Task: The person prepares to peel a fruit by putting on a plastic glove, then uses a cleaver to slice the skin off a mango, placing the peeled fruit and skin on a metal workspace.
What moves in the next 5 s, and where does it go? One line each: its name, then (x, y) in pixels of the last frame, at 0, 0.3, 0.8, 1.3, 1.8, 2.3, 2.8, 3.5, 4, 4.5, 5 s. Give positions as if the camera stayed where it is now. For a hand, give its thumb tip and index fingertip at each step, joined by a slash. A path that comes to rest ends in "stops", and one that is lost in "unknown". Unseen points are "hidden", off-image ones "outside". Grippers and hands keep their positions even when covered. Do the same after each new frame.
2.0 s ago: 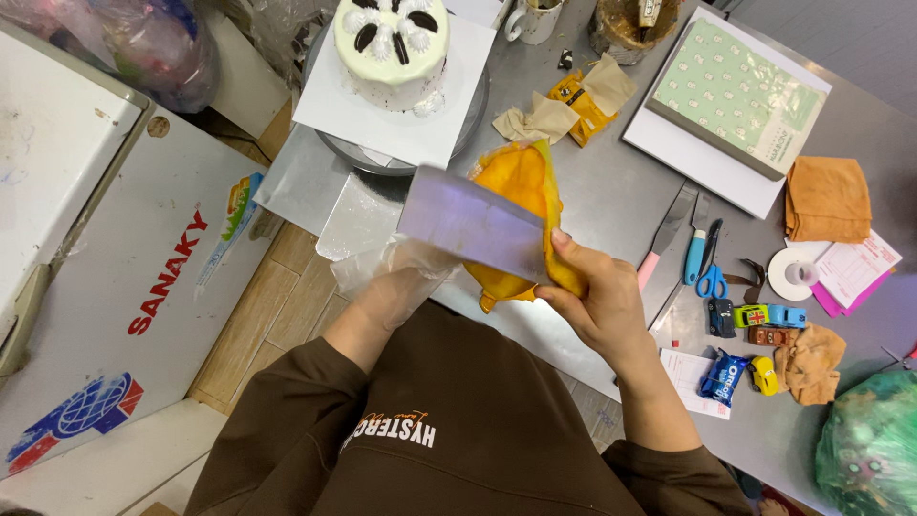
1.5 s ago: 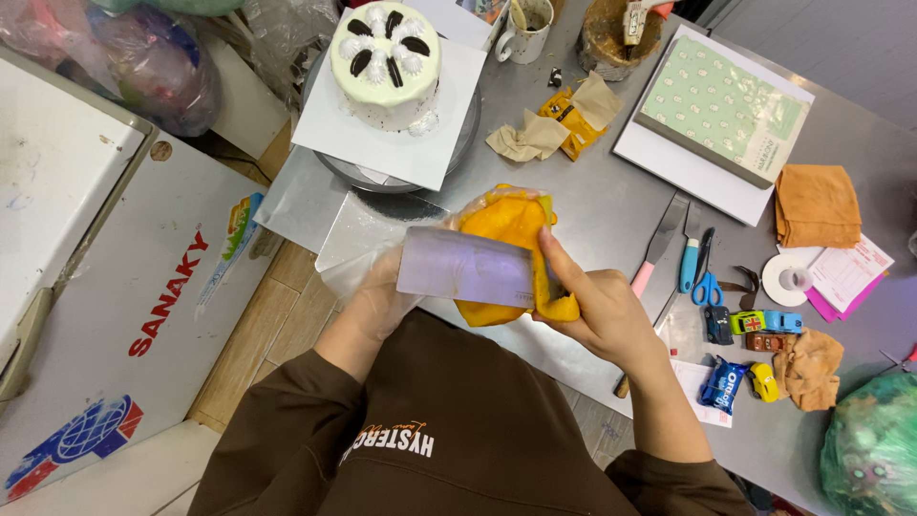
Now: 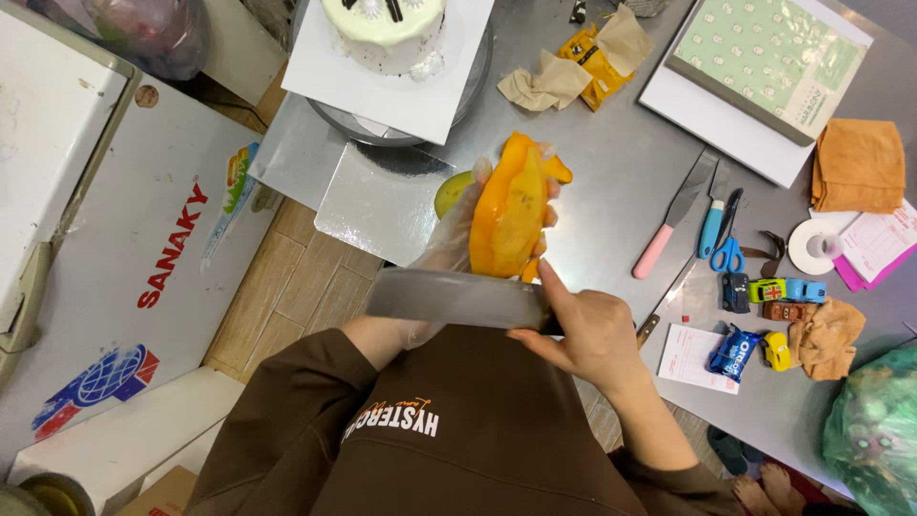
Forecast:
steel cleaver: (473, 300) (460, 293) (450, 280) (442, 264) (456, 264) (467, 258) (477, 237) (570, 208) (608, 203) (540, 249) (474, 245)
ripe orange mango: (510, 208) (515, 205) (514, 198) (496, 190) (452, 197) (443, 215) (452, 235) (473, 226) (499, 212) (515, 172) (497, 165)
spotted mango peel strip: hidden hidden (522, 220) (503, 216) (464, 227) (450, 241) (476, 248) (574, 238) (548, 239) hidden hidden
left hand: (475, 165)/(538, 157) (478, 170)/(544, 156) (467, 171)/(543, 148) (447, 168)/(529, 141) (412, 206)/(489, 162) (401, 233)/(428, 206) (439, 232)/(472, 182) (475, 190)/(516, 213) (482, 161)/(539, 167) (480, 115)/(554, 133) (461, 118)/(528, 96)
right hand: (516, 328)/(550, 255) (501, 323)/(533, 249) (504, 315)/(545, 239) (502, 308)/(542, 225) (502, 309)/(537, 214) (506, 305)/(543, 208) (514, 291)/(544, 198) (593, 271)/(599, 222) (605, 267)/(641, 219) (584, 300)/(629, 233) (519, 298)/(554, 222)

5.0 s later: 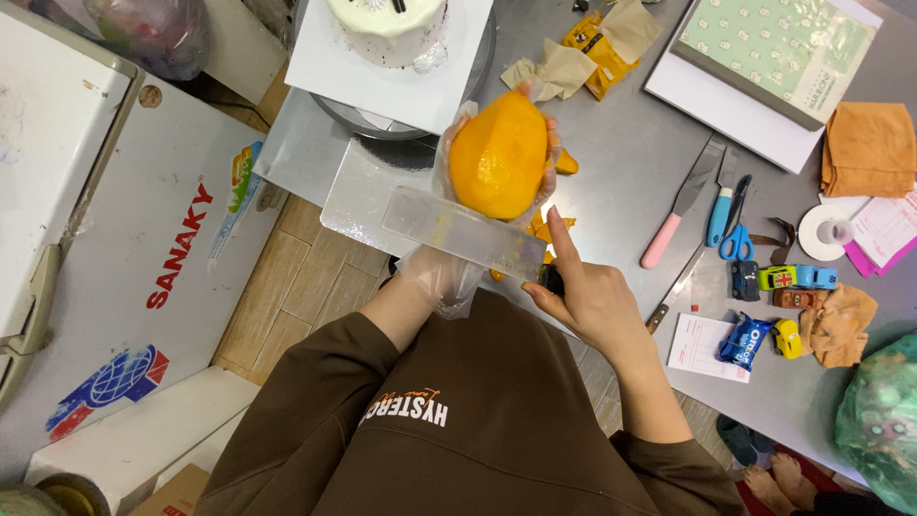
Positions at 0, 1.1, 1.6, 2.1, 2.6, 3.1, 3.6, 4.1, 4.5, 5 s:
steel cleaver: (477, 238) (466, 237) (480, 226) (470, 223) (492, 230) (487, 221) (402, 221) (361, 237) (376, 201) (397, 255)
ripe orange mango: (499, 156) (503, 170) (504, 172) (514, 172) (508, 188) (485, 195) (410, 225) (303, 241) (322, 229) (287, 218)
large mango cheek: hidden hidden hidden hidden hidden hidden hidden hidden (360, 201) (388, 153)
left hand: (460, 110)/(528, 85) (480, 129)/(531, 100) (466, 141)/(510, 102) (484, 132)/(523, 86) (486, 144)/(535, 138) (457, 157)/(483, 148) (363, 199)/(396, 186) (283, 227)/(318, 202) (326, 233)/(342, 206) (267, 203)/(312, 196)
right hand: (524, 290)/(557, 212) (518, 278)/(559, 194) (531, 267)/(576, 186) (528, 268)/(570, 183) (542, 268)/(576, 186) (533, 266)/(560, 186) (451, 258)/(458, 191) (388, 259)/(397, 210) (391, 235)/(410, 195) (412, 283)/(432, 241)

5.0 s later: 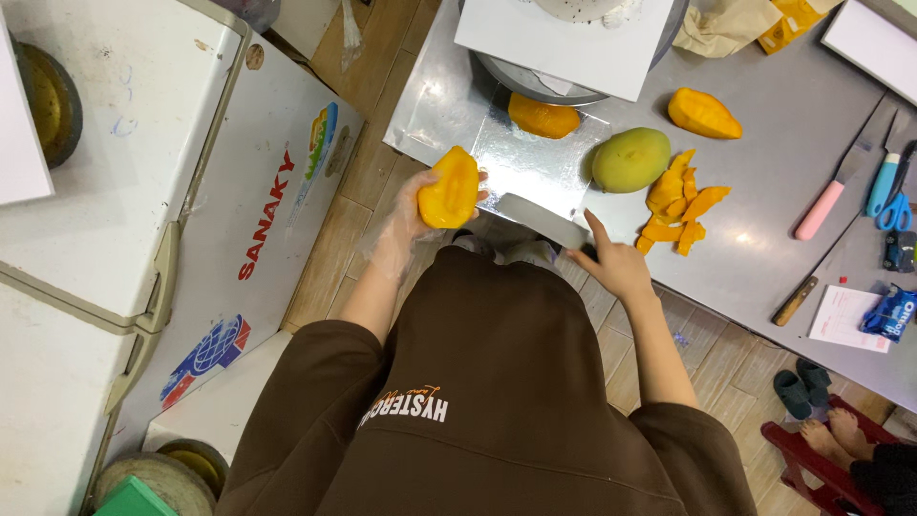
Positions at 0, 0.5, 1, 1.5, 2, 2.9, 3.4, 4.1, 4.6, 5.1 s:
steel cleaver: (550, 225) (598, 246) (748, 266) (646, 259) (564, 265) (518, 188) (569, 157) (589, 187) (526, 244) (511, 213)
ripe orange mango: (449, 189) (481, 204) (648, 213) (644, 184) (533, 188) (493, 197) (486, 191) (499, 186) (515, 178) (525, 173)
narrow mango slice: hidden hidden hidden hidden hidden (511, 189) (557, 174) (544, 182) stops
left hand: (435, 173)/(470, 164) (484, 187)/(493, 180) (663, 188)/(693, 209) (664, 170)/(672, 143) (540, 166)/(549, 130) (499, 172)/(519, 160) (478, 157)/(506, 162) (499, 158)/(520, 130) (519, 142)/(526, 142) (534, 162)/(534, 140)
right hand: (569, 254)/(590, 209) (606, 290)/(631, 263) (725, 307)/(756, 287) (689, 293)/(716, 226) (607, 293)/(625, 224) (544, 225)/(569, 169) (576, 198)/(612, 154) (591, 244)/(639, 202) (557, 278)/(578, 218) (542, 254)/(581, 184)

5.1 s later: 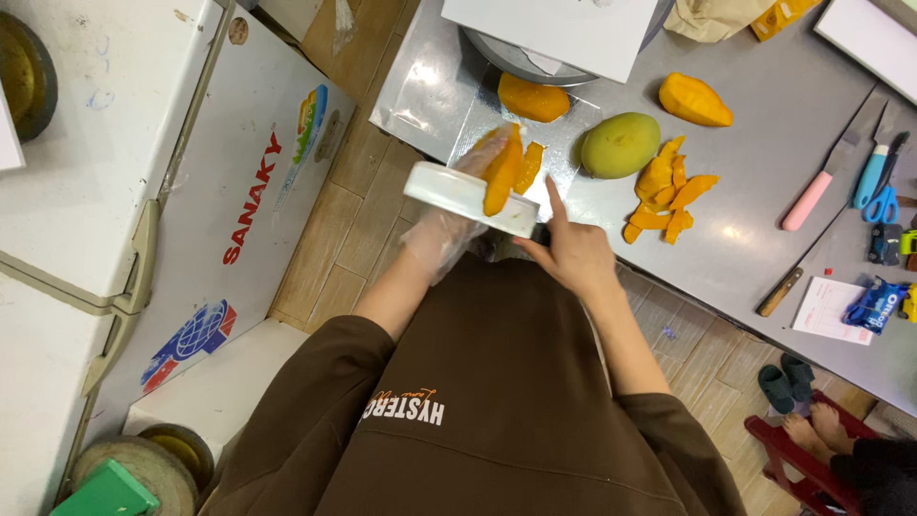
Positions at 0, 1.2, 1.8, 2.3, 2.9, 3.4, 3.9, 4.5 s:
steel cleaver: (483, 202) (578, 162) (750, 245) (752, 226) (756, 198) (612, 215) (582, 212) (558, 196)
ripe orange mango: (502, 163) (468, 186) (631, 200) (647, 187) (675, 199) stops
large mango cheek: (533, 99) (533, 99) (533, 99) (533, 99) (533, 99) (523, 112) (512, 113) (512, 113)
thin mango slice: (503, 175) (492, 159) (492, 159) (492, 159) (492, 159) (492, 159) (486, 154) (506, 164)
left hand: (505, 151)/(509, 130) (471, 152)/(478, 149) (656, 203)/(646, 169) (679, 205)/(647, 160) (536, 136)/(537, 116) (514, 131)/(517, 108) (498, 164)/(475, 139) (512, 180)/(498, 167)
right hand: (513, 244)/(552, 176) (582, 211)/(632, 173) (712, 281)/(760, 273) (734, 270)/(778, 249) (729, 244)/(772, 221) (609, 260)/(653, 232) (580, 258)/(600, 232) (560, 241)/(572, 218)

